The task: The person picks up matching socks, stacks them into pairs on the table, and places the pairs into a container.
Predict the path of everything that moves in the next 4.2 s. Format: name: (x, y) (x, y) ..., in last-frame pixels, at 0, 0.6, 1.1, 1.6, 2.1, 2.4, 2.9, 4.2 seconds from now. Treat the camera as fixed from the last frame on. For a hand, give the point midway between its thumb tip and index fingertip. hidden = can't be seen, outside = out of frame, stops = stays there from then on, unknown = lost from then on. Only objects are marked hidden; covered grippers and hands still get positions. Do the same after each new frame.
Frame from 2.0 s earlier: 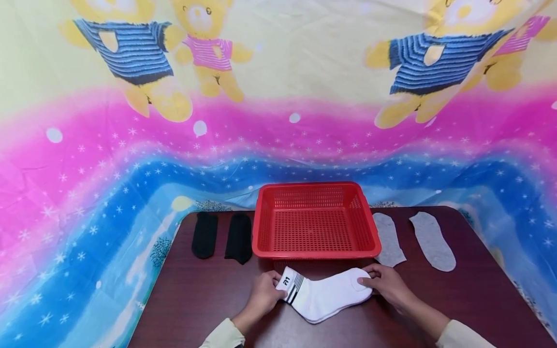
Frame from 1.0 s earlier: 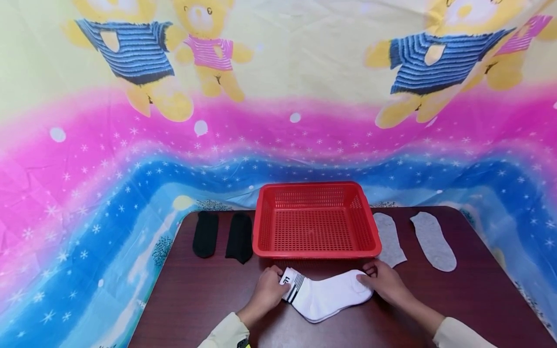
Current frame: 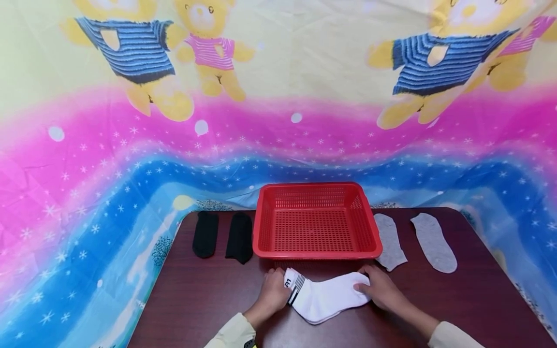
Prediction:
pair of white striped socks: (326, 296) (327, 300) (330, 294) (327, 265) (321, 231) (318, 220) (315, 219) (313, 230)
left hand: (289, 289) (290, 288) (295, 286) (291, 255) (285, 222) (281, 214) (281, 214) (286, 227)
right hand: (359, 282) (363, 284) (370, 275) (370, 242) (363, 208) (356, 199) (346, 200) (344, 215)

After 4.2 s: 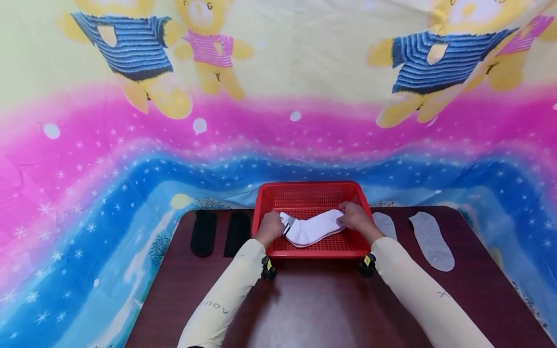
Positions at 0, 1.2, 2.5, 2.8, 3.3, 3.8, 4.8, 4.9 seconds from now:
gray ankle sock: (386, 229) (386, 229) (392, 238) (389, 245) (385, 250) (379, 256) (351, 279) (349, 280)
left hand: (284, 226) (271, 251) (273, 254) (272, 254) (272, 254) (272, 253) (276, 254) (279, 257)
right hand: (342, 213) (392, 239) (390, 272) (385, 280) (376, 284) (372, 287) (331, 303) (336, 300)

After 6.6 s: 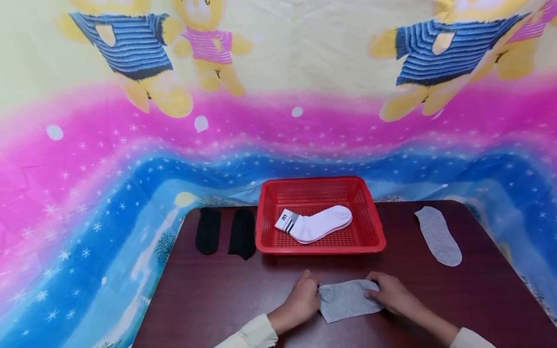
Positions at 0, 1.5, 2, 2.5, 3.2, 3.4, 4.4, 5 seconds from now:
gray ankle sock: (350, 299) (329, 297) (327, 297) (326, 297) (328, 290) stops
left hand: (321, 296) (306, 288) (313, 305) (312, 306) (308, 293) (305, 289) (308, 280) (304, 282)
right hand: (368, 292) (350, 292) (346, 307) (345, 303) (350, 294) (354, 291) (353, 281) (356, 280)

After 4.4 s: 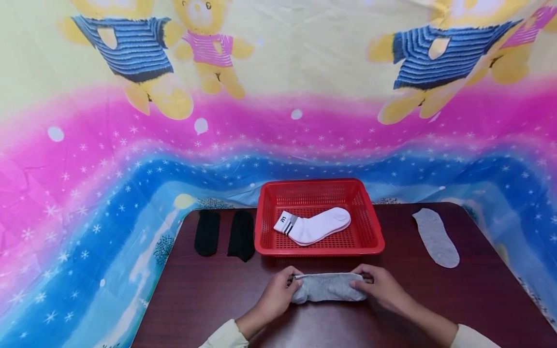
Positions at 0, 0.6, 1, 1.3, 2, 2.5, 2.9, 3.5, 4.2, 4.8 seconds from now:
gray ankle sock: (436, 238) (436, 238) (436, 238) (436, 238) (436, 238) (436, 238) (434, 236) (434, 236) (439, 248) (429, 276)
left hand: (307, 281) (303, 284) (301, 283) (300, 285) (296, 284) (301, 280) (287, 253) (277, 252) stops
right hand: (352, 282) (355, 282) (355, 278) (356, 280) (370, 275) (416, 260) (435, 263) (439, 257) (438, 269) (412, 297)

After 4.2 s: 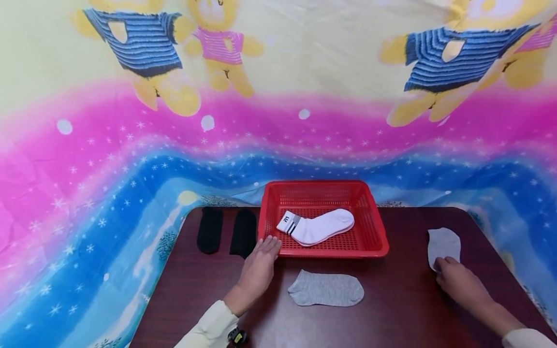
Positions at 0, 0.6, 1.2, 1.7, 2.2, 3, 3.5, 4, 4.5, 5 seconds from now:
gray ankle sock: (445, 253) (435, 281) (417, 301) (406, 307) (405, 308) (409, 307) (409, 309) (407, 307) (371, 299) (342, 314)
left hand: (282, 250) (282, 249) (281, 250) (298, 253) (354, 282) (389, 312) (386, 315) unknown
right hand: (442, 275) (416, 301) (389, 315) (388, 300) (412, 284) (422, 289) (424, 291) (424, 295) (399, 294) (375, 309)

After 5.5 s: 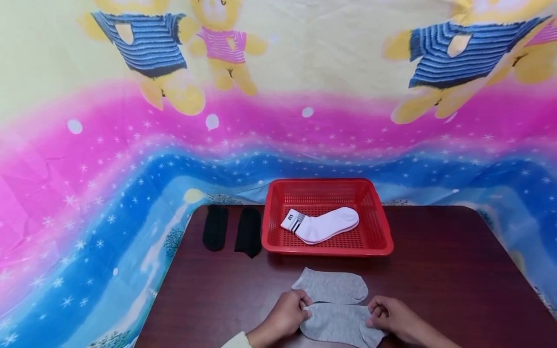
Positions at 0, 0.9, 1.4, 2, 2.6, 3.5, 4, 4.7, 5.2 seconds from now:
gray ankle sock: (341, 324) (340, 328) (344, 327) (355, 323) (350, 321) (344, 325) (341, 325) (339, 320) (335, 325)
left hand: (314, 314) (309, 318) (314, 311) (350, 320) (360, 324) (345, 319) (341, 313) (310, 307) (304, 320)

